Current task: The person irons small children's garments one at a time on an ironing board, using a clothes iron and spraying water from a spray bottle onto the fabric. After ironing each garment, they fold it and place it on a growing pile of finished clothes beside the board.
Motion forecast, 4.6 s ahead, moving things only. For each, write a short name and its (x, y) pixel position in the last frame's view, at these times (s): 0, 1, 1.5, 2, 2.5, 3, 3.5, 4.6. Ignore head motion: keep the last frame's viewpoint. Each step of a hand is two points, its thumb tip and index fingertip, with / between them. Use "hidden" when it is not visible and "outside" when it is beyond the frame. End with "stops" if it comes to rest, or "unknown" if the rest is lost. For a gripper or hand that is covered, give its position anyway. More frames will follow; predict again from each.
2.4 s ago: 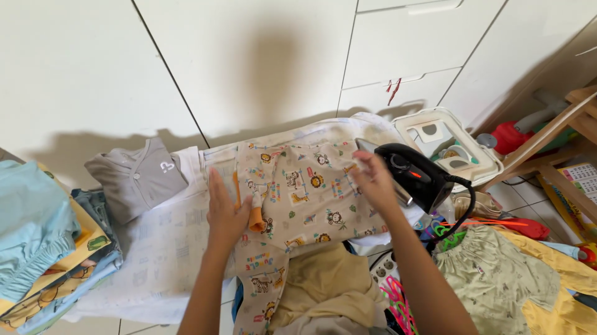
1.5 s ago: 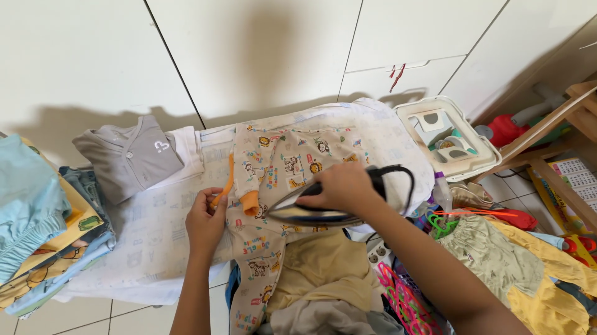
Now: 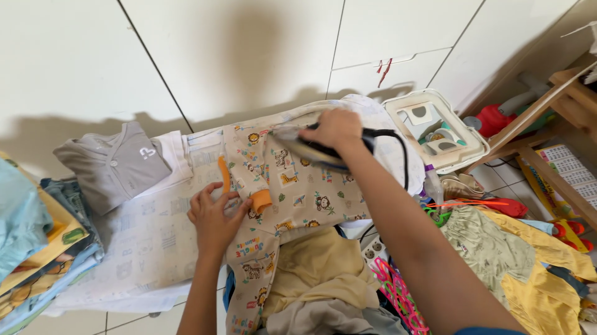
black clothes iron: (325, 147) (298, 191) (280, 203) (373, 182) (401, 142) (410, 152) (410, 152) (397, 145)
beige animal-print shirt with orange trim: (289, 184) (284, 168) (290, 169) (290, 185) (292, 181) (294, 183) (142, 288) (243, 223)
left hand: (249, 204)/(238, 198) (207, 197)/(200, 187) (193, 201)/(195, 192) (210, 199)/(214, 192) (222, 215)/(222, 200) (245, 192)/(239, 173) outside (257, 186)/(251, 167)
right hand: (299, 136)/(326, 131) (258, 180)/(288, 174) (251, 202)/(279, 192) (345, 166)/(372, 165) (387, 111)/(403, 105) (251, 277)/(258, 241) (294, 278)/(280, 258) (379, 127)/(406, 128)

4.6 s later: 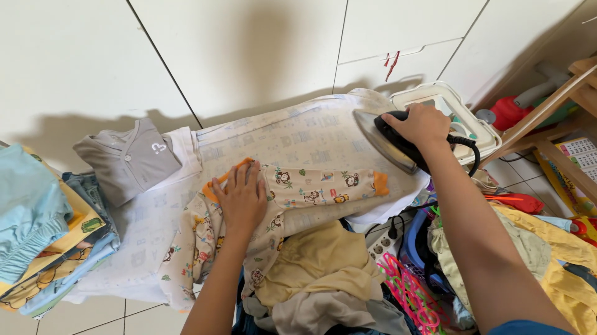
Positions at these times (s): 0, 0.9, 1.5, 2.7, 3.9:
black clothes iron: (399, 140) (326, 194) (368, 126) (368, 127) (308, 192)
beige animal-print shirt with orange trim: (247, 219) (248, 219) (250, 218) (260, 166) (245, 172)
left hand: (261, 183)/(255, 164) (238, 186)/(243, 167) (264, 186)/(241, 162) (253, 217)/(253, 209) (238, 224)/(239, 217)
right hand: (381, 122)/(408, 122) (313, 190)/(332, 173) (350, 109)/(369, 96) (367, 110)/(386, 97) (300, 193)/(319, 172)

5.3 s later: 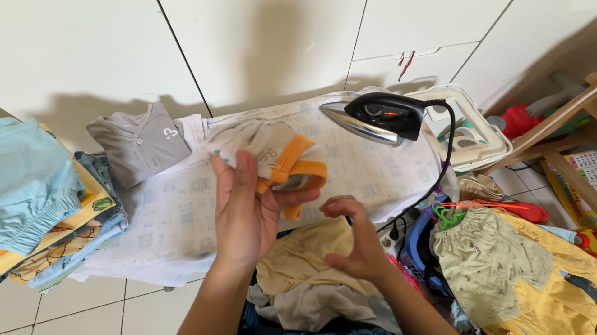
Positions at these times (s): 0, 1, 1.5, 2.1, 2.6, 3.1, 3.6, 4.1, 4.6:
black clothes iron: (378, 117) (378, 117) (378, 117) (378, 117) (378, 117) (378, 117) (378, 117) (370, 115) (349, 132)
beige animal-print shirt with orange trim: (261, 154) (245, 95) (239, 162) (239, 163) (239, 162) (237, 161) (236, 161) (239, 161) (233, 160)
left hand: (241, 154)/(255, 133) (66, 46)/(106, 40) (201, 199)/(152, 197) (287, 206)/(296, 188) (288, 208)/(305, 191) (286, 208)/(306, 195) (314, 203)/(327, 190) (349, 238)/(362, 225) (251, 218)/(251, 209)
right hand: (326, 253)/(333, 207) (394, 151)/(398, 135) (384, 188)/(385, 169) (389, 161)/(390, 165) (367, 167)/(372, 153) (385, 173)/(376, 173) (379, 172)/(376, 171) (382, 111)/(387, 92) (336, 123)/(363, 114)

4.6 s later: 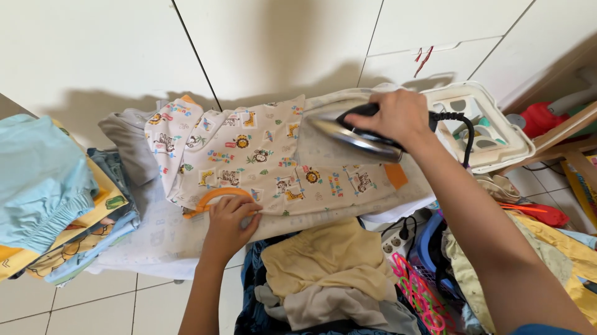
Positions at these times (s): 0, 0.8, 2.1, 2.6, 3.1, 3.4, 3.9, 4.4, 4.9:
black clothes iron: (362, 132) (340, 193) (388, 124) (403, 128) (403, 128) (392, 130) (376, 133) (340, 167) (339, 166)
beige animal-print shirt with orange trim: (241, 158) (237, 158) (242, 159) (275, 193) (273, 230) (275, 239) (272, 240) stops
left hand: (259, 218)/(259, 209) (247, 220)/(246, 216) (254, 217)/(255, 207) (269, 214)/(264, 207) (250, 168)/(243, 164) (251, 178)/(246, 173) (250, 175)/(248, 171) (247, 175)/(244, 172) (247, 174)/(243, 172)
right hand: (348, 122)/(376, 113) (326, 196)/(348, 177) (377, 123)/(392, 99) (390, 192)/(384, 180) (397, 166)/(403, 160) (407, 127)/(418, 110) (362, 119)/(390, 115) (320, 157)/(346, 149) (318, 157)/(343, 146)

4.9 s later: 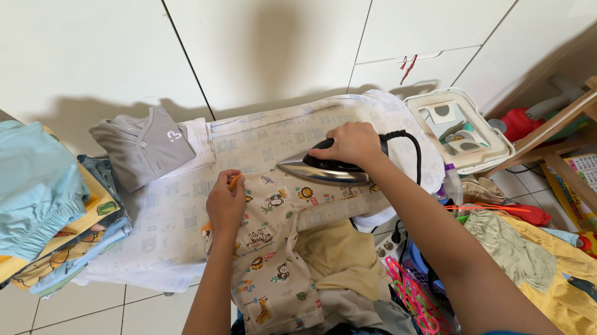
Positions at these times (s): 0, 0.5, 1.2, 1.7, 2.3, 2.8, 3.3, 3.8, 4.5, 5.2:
black clothes iron: (331, 164) (334, 162) (399, 131) (409, 128) stops
beige animal-print shirt with orange trim: (269, 244) (269, 245) (271, 246) (291, 236) (277, 195) (278, 161) (318, 218) (318, 220) (356, 204) (298, 160)
left hand: (241, 176)/(237, 174) (244, 178)/(239, 176) (263, 186)/(250, 176) (287, 157)/(296, 146) (195, 92)/(161, 92) (201, 211)/(209, 204) (255, 209)/(243, 208) (265, 199)/(267, 208) (229, 179)/(219, 151) (201, 130)/(201, 118)
right hand: (310, 157)/(335, 146) (317, 155)/(339, 144) (387, 108)/(412, 92) (310, 253)/(313, 237) (395, 160)/(394, 146) (436, 163)/(423, 153) (368, 179)/(377, 161) (366, 156)/(369, 147) (484, 120)/(481, 110) (397, 123)/(389, 120)

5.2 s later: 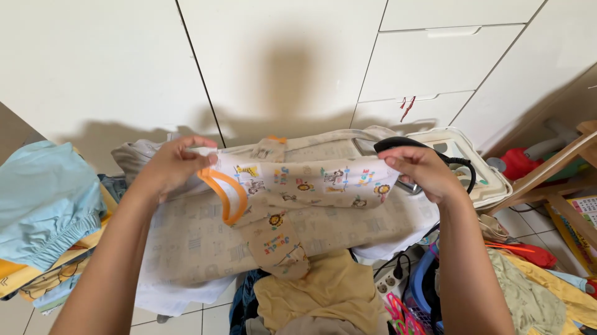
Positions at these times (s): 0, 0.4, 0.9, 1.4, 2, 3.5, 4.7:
beige animal-print shirt with orange trim: (298, 191) (274, 68) (296, 209) (282, 215) (273, 208) (277, 221) (285, 227)
left hand: (213, 161)/(214, 150) (173, 6)/outside (226, 254)/(224, 250) (237, 256)/(237, 250) (234, 257)/(218, 242) (223, 219)/(222, 213) (234, 199)/(221, 192)
right hand: (390, 160)/(383, 157) (424, 74)/(417, 72) (374, 225)/(377, 220) (302, 205)/(302, 193) (302, 178)/(290, 161) (236, 175)/(235, 170) (330, 202)/(345, 185)

